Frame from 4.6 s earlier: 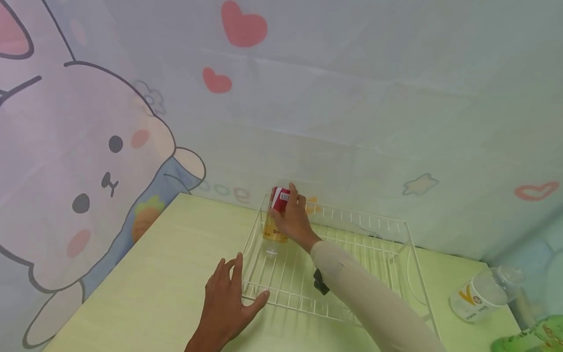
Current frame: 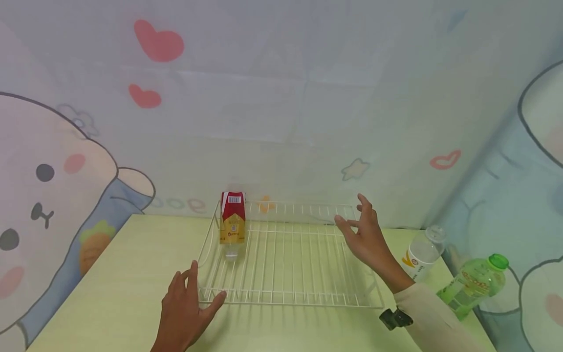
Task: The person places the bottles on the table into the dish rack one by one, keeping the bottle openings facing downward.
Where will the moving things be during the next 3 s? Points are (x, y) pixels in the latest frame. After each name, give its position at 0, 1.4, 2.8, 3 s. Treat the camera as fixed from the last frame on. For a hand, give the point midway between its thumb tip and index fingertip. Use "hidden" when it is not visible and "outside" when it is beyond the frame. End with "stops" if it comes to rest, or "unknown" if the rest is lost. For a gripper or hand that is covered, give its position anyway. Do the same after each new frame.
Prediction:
right hand: (343, 202) (391, 229) (422, 269) (423, 271)

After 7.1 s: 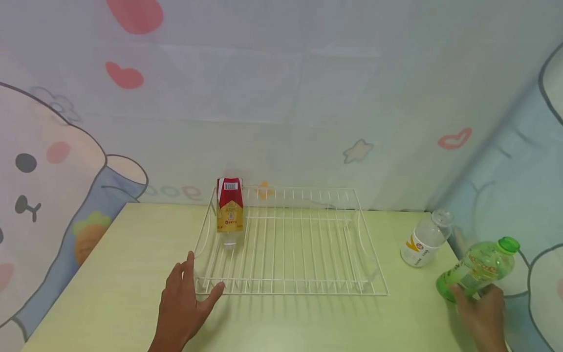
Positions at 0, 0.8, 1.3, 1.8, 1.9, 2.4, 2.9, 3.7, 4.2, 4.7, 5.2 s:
right hand: (457, 275) (455, 276) (455, 276) (455, 271) (456, 269) (457, 263) (455, 259) (449, 250) (448, 250) (447, 247) (442, 244)

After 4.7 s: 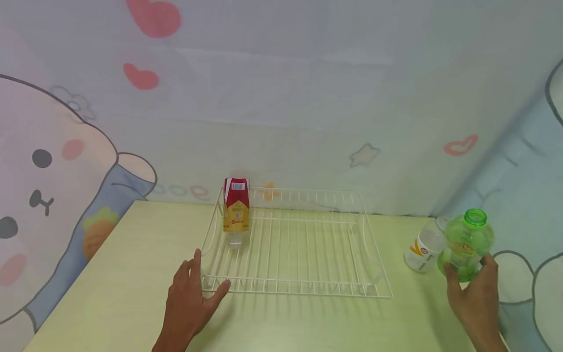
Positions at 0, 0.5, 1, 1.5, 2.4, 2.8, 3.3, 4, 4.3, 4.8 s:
right hand: (452, 252) (446, 249) (445, 248) (441, 245) (429, 238) (417, 233) (415, 228) (406, 225) (401, 224) (393, 222)

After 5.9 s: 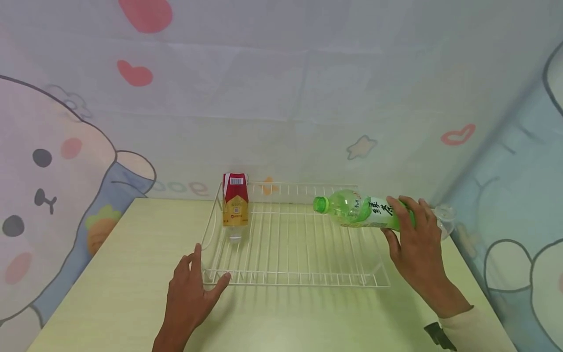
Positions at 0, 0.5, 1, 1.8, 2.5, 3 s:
left hand: (216, 253) (215, 252) (225, 242) (267, 232) (285, 224) (300, 225)

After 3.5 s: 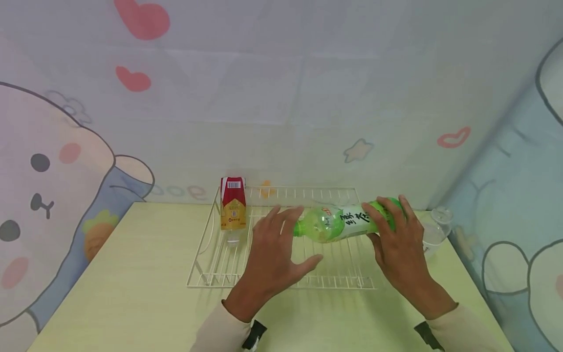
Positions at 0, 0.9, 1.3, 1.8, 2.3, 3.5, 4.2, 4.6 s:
right hand: (360, 218) (354, 219) (354, 216) (368, 210) (382, 201) (369, 200) stops

